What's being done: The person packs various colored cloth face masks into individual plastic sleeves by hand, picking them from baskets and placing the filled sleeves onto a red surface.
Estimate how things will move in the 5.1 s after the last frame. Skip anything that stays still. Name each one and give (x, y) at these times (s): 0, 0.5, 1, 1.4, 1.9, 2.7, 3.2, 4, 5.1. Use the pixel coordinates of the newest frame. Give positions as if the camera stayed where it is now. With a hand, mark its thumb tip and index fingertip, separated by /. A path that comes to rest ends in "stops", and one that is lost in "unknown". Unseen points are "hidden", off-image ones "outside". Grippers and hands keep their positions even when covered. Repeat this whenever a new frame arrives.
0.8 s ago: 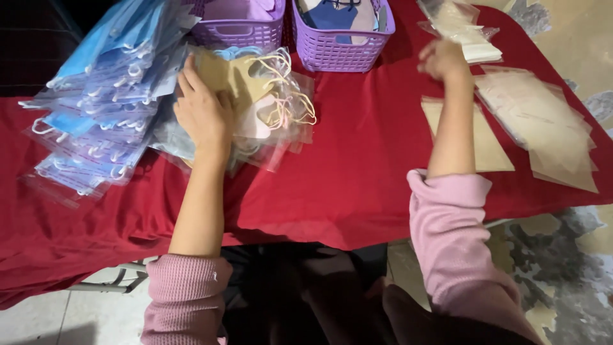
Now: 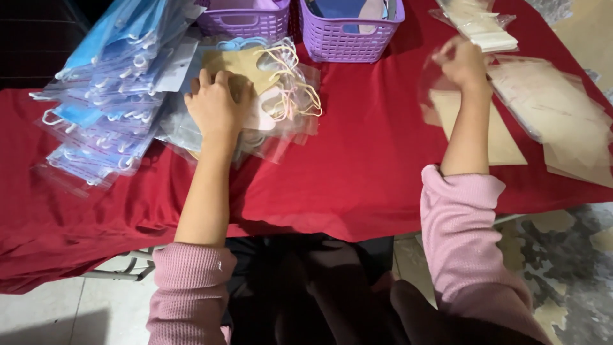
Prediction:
clear plastic sleeve: (448, 94) (364, 77) (322, 108) (335, 104) (299, 131) (307, 114) (306, 114) (310, 125) (294, 129)
navy blue cloth mask: (337, 9) (337, 9) (337, 9) (337, 9) (328, 7) outside (354, 6) (296, 51) (292, 80)
left hand: (249, 85)/(227, 80) (249, 72)/(229, 82) (302, 125)/(294, 74) (299, 98)/(296, 100) (290, 98)/(285, 94) (285, 90)/(289, 86) (286, 91)/(285, 86) (294, 102)/(290, 91) (277, 87)/(279, 86)
right hand: (433, 57)/(441, 55) (395, 25)/(403, 24) (309, 86)/(303, 87) (326, 14)/(321, 16) (340, 27)/(342, 25) outside (375, 8)/outside (323, 54)/(330, 41) (312, 75)/(320, 65)

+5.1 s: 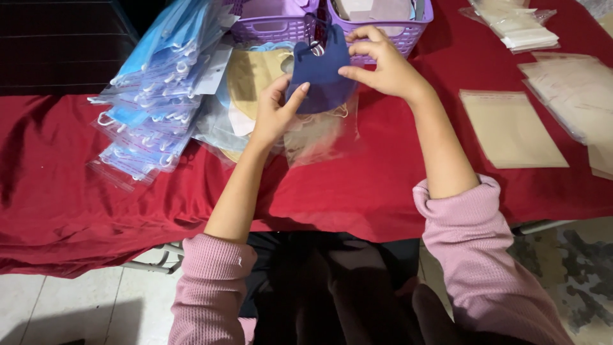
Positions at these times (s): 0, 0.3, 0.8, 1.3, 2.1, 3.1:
clear plastic sleeve: (323, 125) (324, 127) (327, 122) (285, 80) (314, 76) (278, 67)
navy blue cloth mask: (321, 79) (325, 83) (327, 82) (321, 50) (314, 68) (276, 64)
left hand: (306, 85)/(308, 85) (309, 87)/(309, 92) (311, 90)/(301, 63) (292, 76)/(261, 48) (292, 76)/(280, 61) (269, 71)/(241, 49)
right hand: (340, 73)/(348, 63) (337, 83)/(340, 48) (339, 63)/(343, 55) (347, 49)/(363, 32) (334, 76)/(344, 51) (395, 51)/(397, 43)

